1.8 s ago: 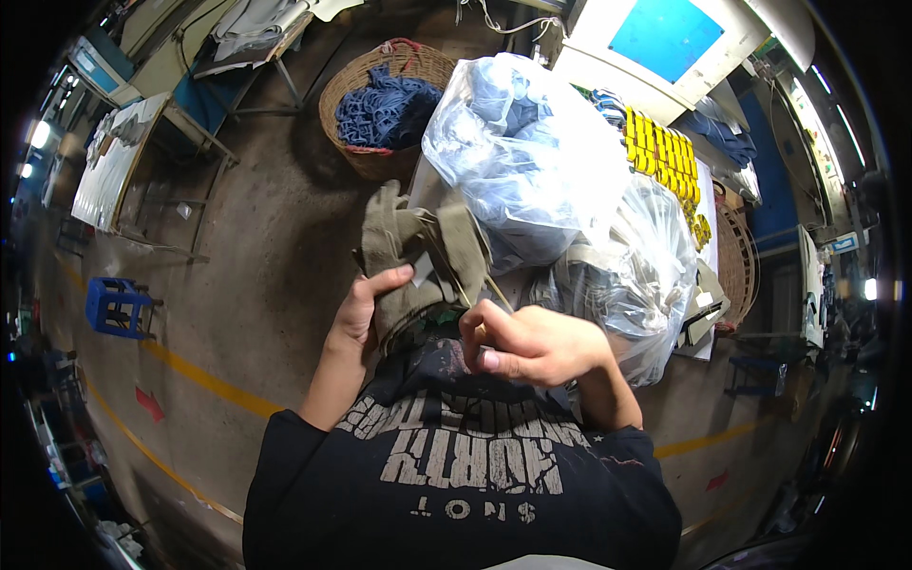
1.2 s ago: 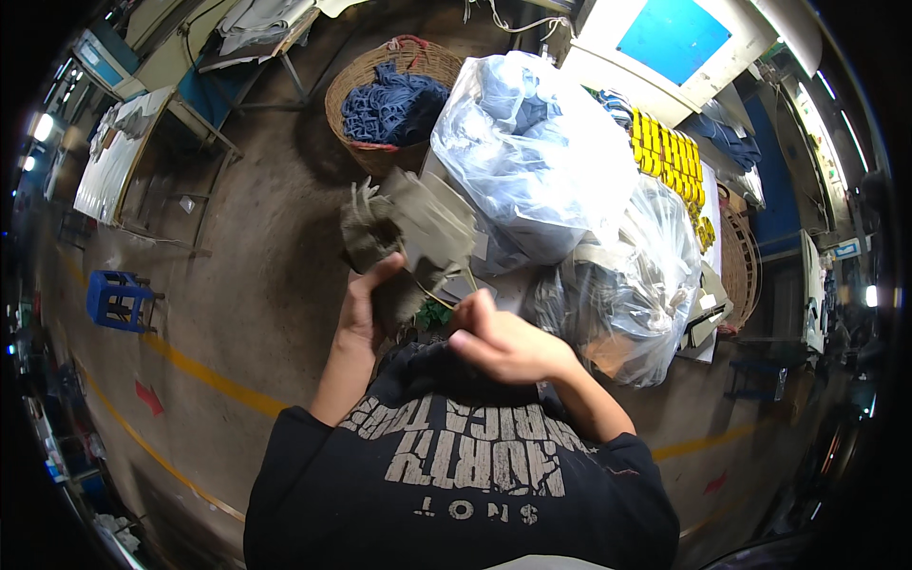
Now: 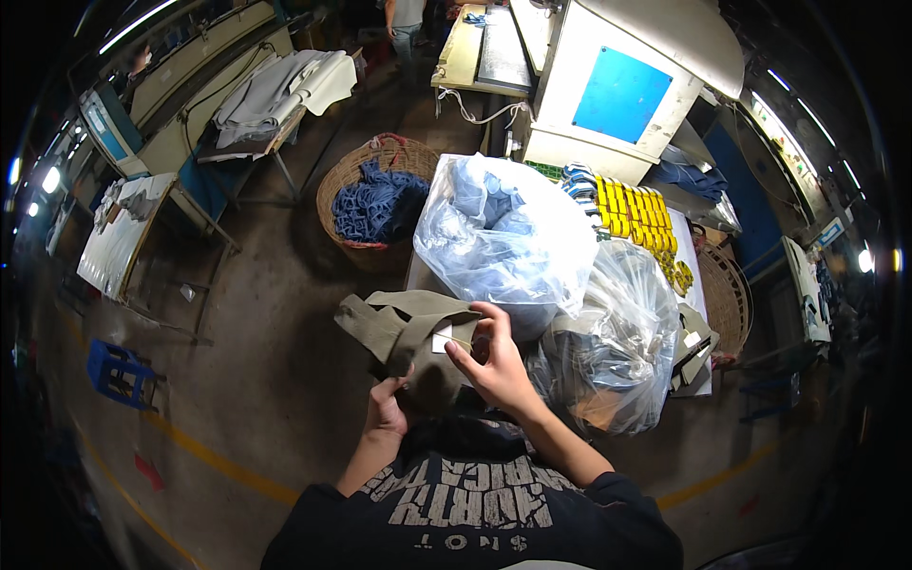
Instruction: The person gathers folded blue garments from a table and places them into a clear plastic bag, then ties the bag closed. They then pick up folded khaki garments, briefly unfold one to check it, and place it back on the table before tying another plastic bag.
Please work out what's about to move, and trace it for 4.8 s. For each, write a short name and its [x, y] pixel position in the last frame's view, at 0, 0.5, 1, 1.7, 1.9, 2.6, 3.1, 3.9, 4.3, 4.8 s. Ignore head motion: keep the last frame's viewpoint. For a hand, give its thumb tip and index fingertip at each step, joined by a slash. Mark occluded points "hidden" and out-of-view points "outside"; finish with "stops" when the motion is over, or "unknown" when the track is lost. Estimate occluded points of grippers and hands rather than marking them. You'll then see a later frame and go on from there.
khaki fabric bundle with white labels: [416, 342] [423, 354] [435, 351] [423, 348] [423, 347] [422, 350] [427, 352] [427, 362] [477, 386] [453, 368]
left hand: [398, 366]/[412, 347] [373, 361]/[422, 339] [386, 357]/[410, 320] [409, 366]/[425, 340] [410, 364]/[427, 343] [397, 353]/[417, 342] [406, 354]/[428, 346] [377, 382]/[410, 343] [436, 430]/[451, 372] [418, 373]/[433, 365]
right hand: [449, 348]/[472, 315] [451, 343]/[469, 320] [466, 334]/[476, 306] [466, 364]/[462, 322] [463, 366]/[460, 330] [460, 375]/[465, 351] [447, 391]/[443, 376] [492, 350]/[460, 335] [548, 312]/[484, 298] [525, 455]/[440, 402]

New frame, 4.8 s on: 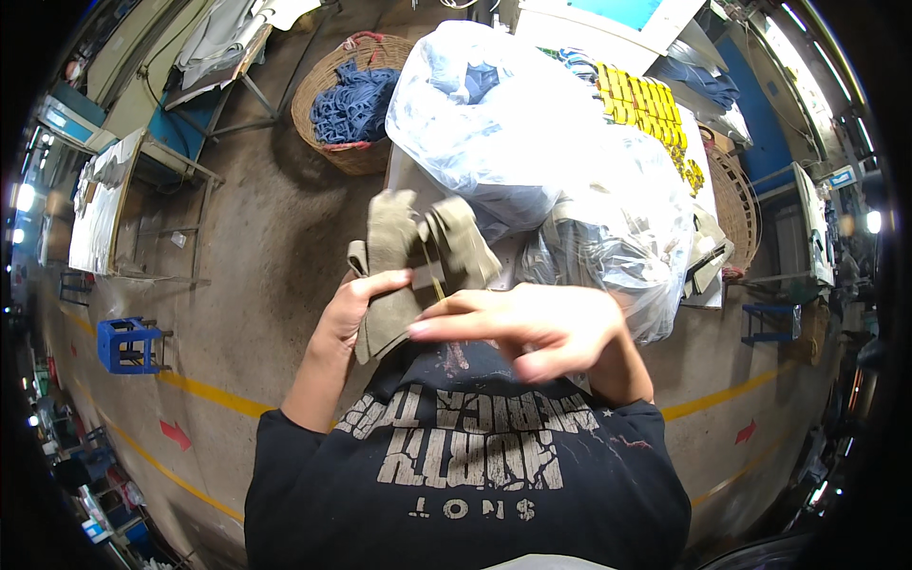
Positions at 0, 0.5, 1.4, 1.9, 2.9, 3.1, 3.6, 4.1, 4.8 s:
khaki fabric bundle with white labels: [418, 268] [397, 224] [751, 279] [703, 280] [723, 292] stops
left hand: [399, 275]/[417, 264] [375, 238]/[386, 229] [597, 243]/[593, 213] [582, 253]/[582, 237] [582, 251]/[583, 237] [581, 251]/[585, 238] [584, 252]/[586, 241] [639, 263]/[645, 246] [658, 262]/[666, 244]
right hand: [524, 382]/[417, 313] [501, 268]/[492, 242] [759, 301]/[755, 289] [715, 287]/[725, 304] [693, 234]/[704, 249] [710, 249]/[712, 270] [720, 257]/[707, 259] [685, 255]/[683, 250] [655, 263]/[660, 248]

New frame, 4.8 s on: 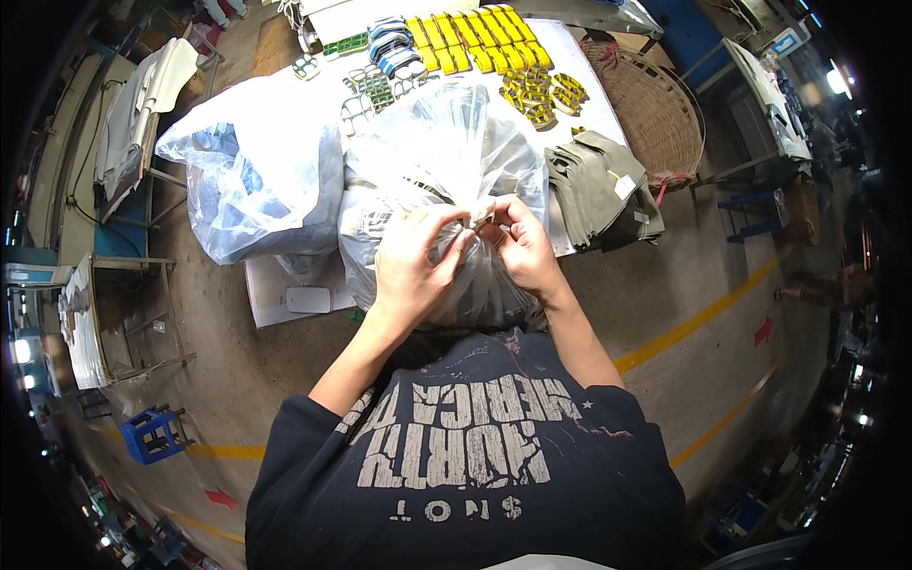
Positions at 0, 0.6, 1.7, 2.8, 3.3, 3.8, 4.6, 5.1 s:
left hand: [464, 238]/[462, 214] [455, 234]/[452, 216] [460, 230]/[453, 211] [431, 229]/[430, 217] [464, 237]/[451, 219] [475, 255]/[452, 237] [437, 265]/[441, 254] [466, 231]/[469, 203]

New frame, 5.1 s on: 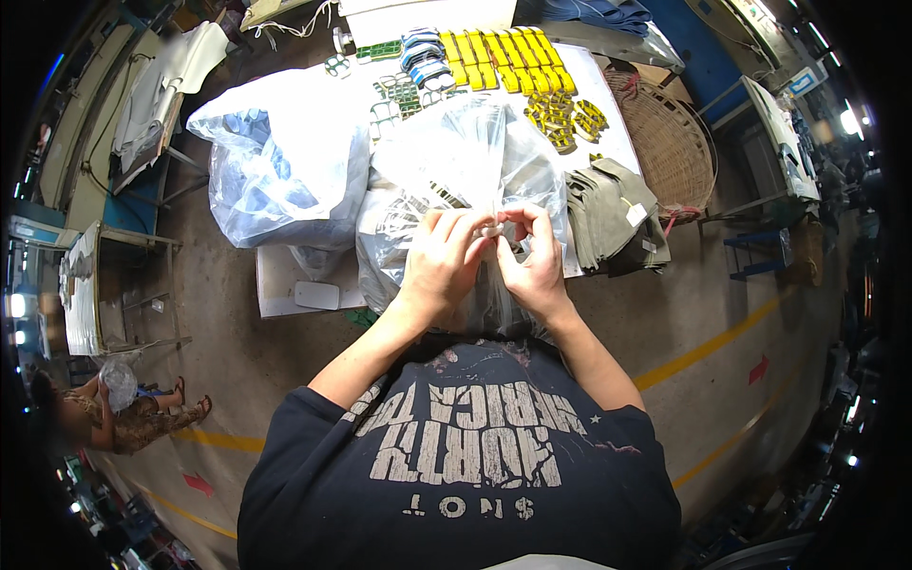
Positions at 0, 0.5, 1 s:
knotted clear plastic bag of khaki fabric: [465, 214] [447, 216] [442, 224]

